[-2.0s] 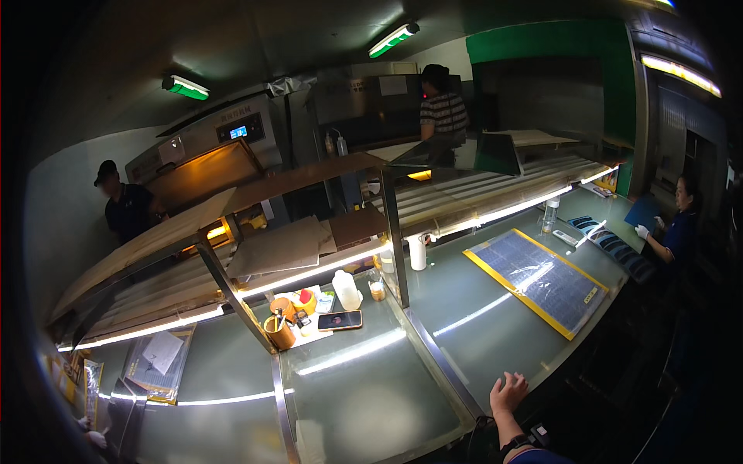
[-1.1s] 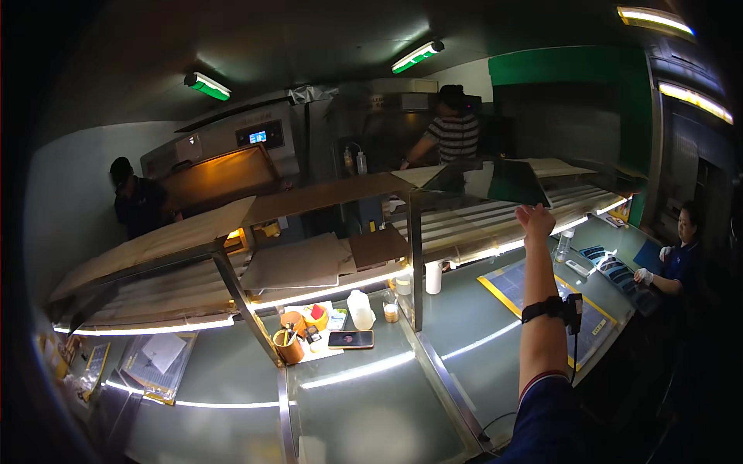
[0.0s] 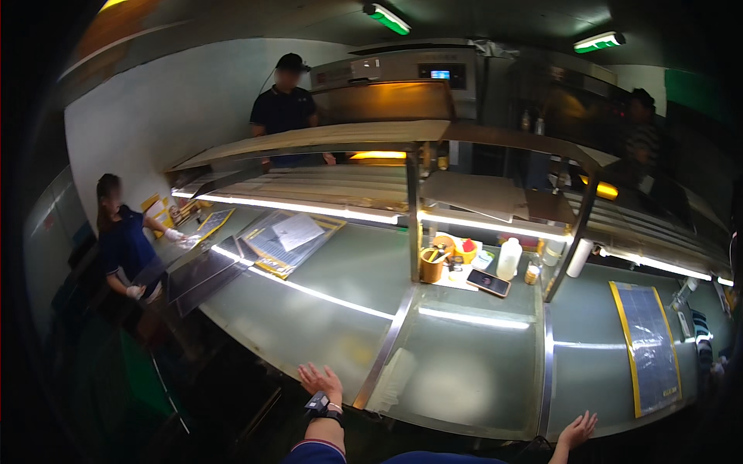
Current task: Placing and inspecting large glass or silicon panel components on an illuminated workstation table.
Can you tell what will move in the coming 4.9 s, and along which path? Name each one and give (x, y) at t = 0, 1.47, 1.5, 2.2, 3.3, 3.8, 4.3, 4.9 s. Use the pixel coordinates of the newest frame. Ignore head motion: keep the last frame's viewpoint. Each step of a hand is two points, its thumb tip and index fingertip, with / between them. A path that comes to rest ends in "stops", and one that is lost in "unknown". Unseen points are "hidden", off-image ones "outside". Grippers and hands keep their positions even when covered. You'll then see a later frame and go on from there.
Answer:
blue rectangular panel: hidden (647, 244) (647, 244) (647, 367) (271, 365) (327, 353) (339, 316) (340, 328)
transparent film with black circuit pattern: hidden hidden hidden (647, 364) (256, 364) (328, 352) (342, 313) (341, 327)
left hand: (324, 369)/(307, 364) (316, 372)/(299, 363) (317, 372)/(300, 363) (355, 381)/(342, 368) (261, 373)/(267, 368) outside outside outside
right hand: (582, 418)/(589, 414) (635, 306)/(630, 308) (645, 290)/(637, 292) outside (369, 416)/(368, 404) (368, 366)/(363, 348) (393, 343)/(395, 330) (391, 339)/(392, 329)

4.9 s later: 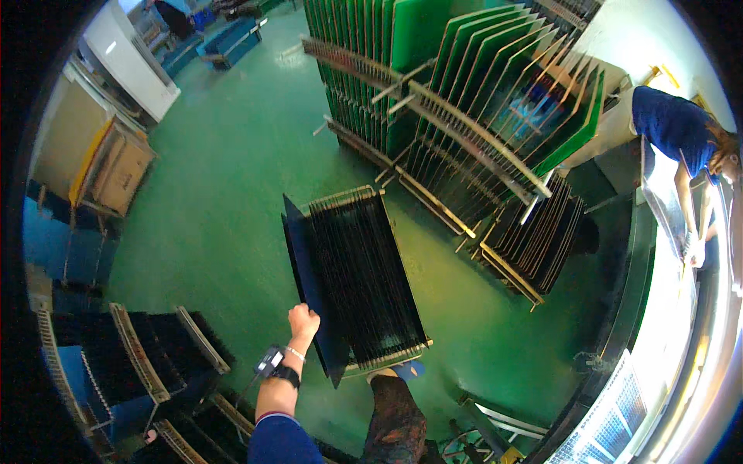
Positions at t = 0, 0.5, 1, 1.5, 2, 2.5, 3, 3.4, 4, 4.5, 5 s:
blue rectangular panel: (311, 290) (284, 333) (662, 390) outside outside outside outside hidden outside outside outside
left hand: (310, 311)/(308, 313) (67, 284)/(77, 265) (627, 461)/(650, 438) outside (567, 398)/(562, 398) (564, 401)/(558, 403) (592, 422)/(600, 409) unknown
right hand: outside (545, 452)/(548, 458) outside outside outside outside unknown

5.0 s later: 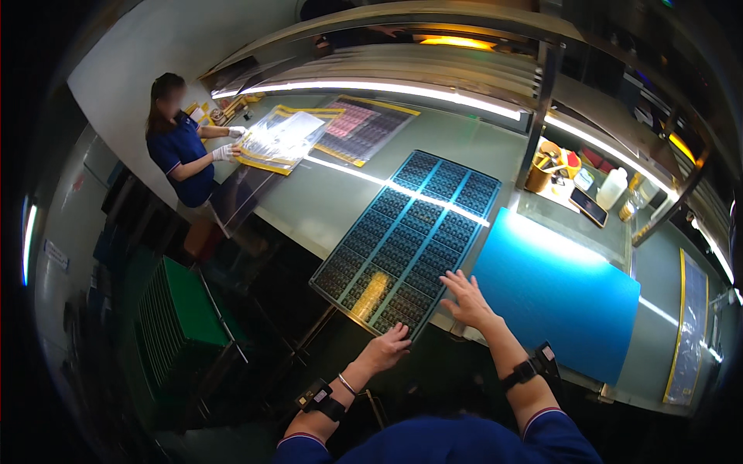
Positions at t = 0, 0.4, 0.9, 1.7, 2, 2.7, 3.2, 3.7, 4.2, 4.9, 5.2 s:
blue rectangular panel: (409, 240) (389, 226) stops
transparent film with black circuit pattern: (409, 240) (406, 234) (386, 194) (468, 307) (521, 296) (543, 288) (544, 288) (557, 302) (560, 300) (559, 296) (553, 304)
left hand: (406, 353)/(408, 337) (390, 317)/(392, 313) (410, 288)/(399, 265) (340, 312)/(347, 307) (413, 289)/(419, 272) (451, 303)/(468, 284) (450, 307)/(469, 285) (440, 308)/(460, 289) (439, 309)/(459, 291) (470, 305)/(478, 282) (505, 230)/(501, 213)
right hand: (443, 304)/(443, 277) (434, 300)/(424, 294) (371, 274)/(352, 258) (551, 383)/(552, 391) (588, 378)/(592, 371) unknown

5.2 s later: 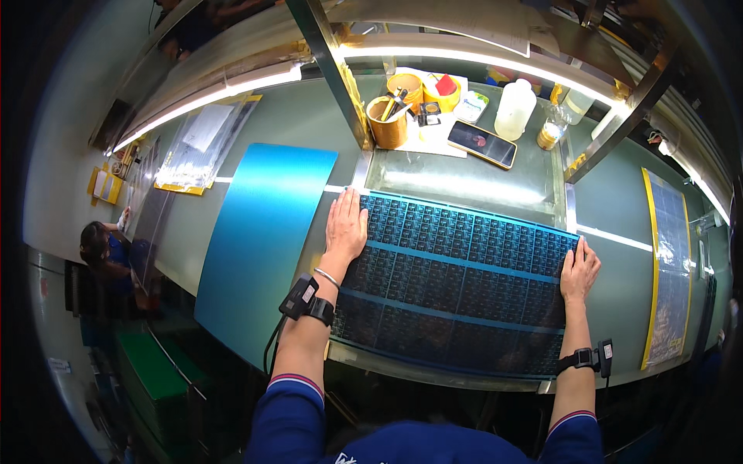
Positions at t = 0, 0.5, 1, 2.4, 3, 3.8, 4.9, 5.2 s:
blue rectangular panel: (261, 241) (261, 241) (261, 241) (261, 241) (267, 237) (276, 296) (242, 397) outside
blue rectangular panel: (455, 288) (455, 288) (455, 288) (435, 290) (410, 294) stops
transparent film with black circuit pattern: hidden hidden hidden hidden hidden (239, 332) (324, 212) (332, 189)
left hand: (366, 211)/(356, 190) (365, 207)/(355, 187) (357, 233)/(347, 210) (285, 181)/(275, 177) (259, 354)/(259, 341) (272, 399)/(280, 394) (253, 454)/(249, 449) outside
right hand: (571, 254)/(584, 239) (544, 380)/(577, 341) (552, 271)/(566, 247) (492, 377)/(519, 360) (425, 329)/(431, 305) (293, 412)/(288, 388) (421, 193)/(422, 192) (424, 168)/(424, 167)

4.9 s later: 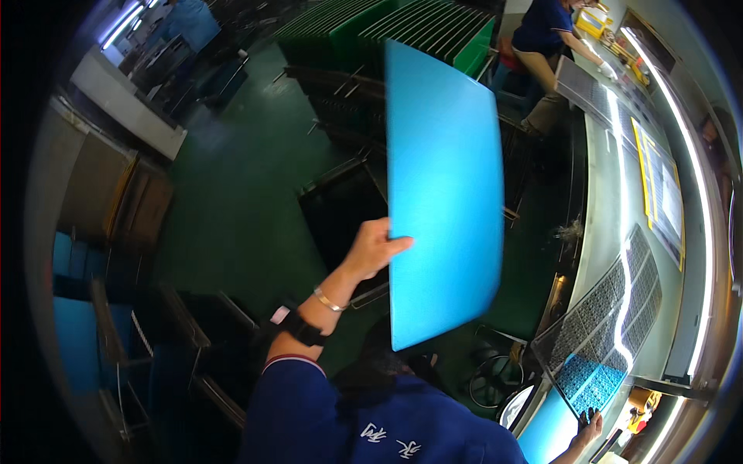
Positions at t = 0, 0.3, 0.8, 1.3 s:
blue rectangular panel: (445, 195) (298, 194) (306, 232) (318, 242)
transparent film with black circuit pattern: (604, 325) (617, 335) (623, 335) (621, 329)
left hand: (412, 244)/(414, 234) (300, 243)/(292, 224) (308, 262)/(297, 245) (320, 267)/(308, 250)
right hand: (601, 410)/(599, 407) (613, 412)/(611, 409) (623, 408)/(624, 407) (624, 407)/(622, 405)

